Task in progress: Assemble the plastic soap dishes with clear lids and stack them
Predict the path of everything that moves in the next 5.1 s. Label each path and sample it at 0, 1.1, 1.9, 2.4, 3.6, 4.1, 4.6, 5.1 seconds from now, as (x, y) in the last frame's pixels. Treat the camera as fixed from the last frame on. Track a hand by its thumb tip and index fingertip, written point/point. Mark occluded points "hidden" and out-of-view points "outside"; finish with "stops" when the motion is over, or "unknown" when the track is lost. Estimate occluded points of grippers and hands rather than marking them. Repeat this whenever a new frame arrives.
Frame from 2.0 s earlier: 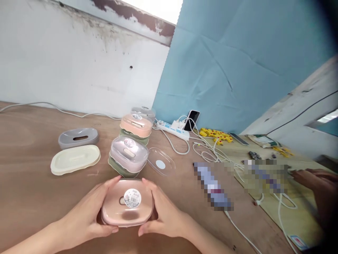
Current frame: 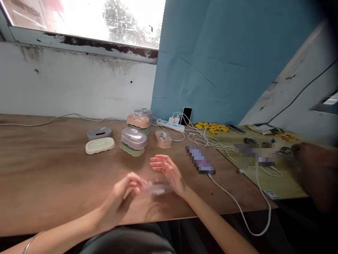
clear plastic lid with round sticker: (157, 188) (133, 156) (133, 156) (130, 160) (131, 163) stops
grey slotted soap dish insert: (99, 133) (96, 128) (99, 147) hidden (130, 170) stops
cream soap dish base: (100, 145) (100, 145) (100, 155) hidden (131, 179) stops
left hand: (138, 188)/(143, 189) (91, 129)/(89, 125) (95, 151)/(97, 144) unknown
right hand: (165, 163)/(158, 157) (130, 167)/(144, 142) (129, 169)/(143, 142) (129, 172)/(130, 151) (136, 183)/(128, 156) stops

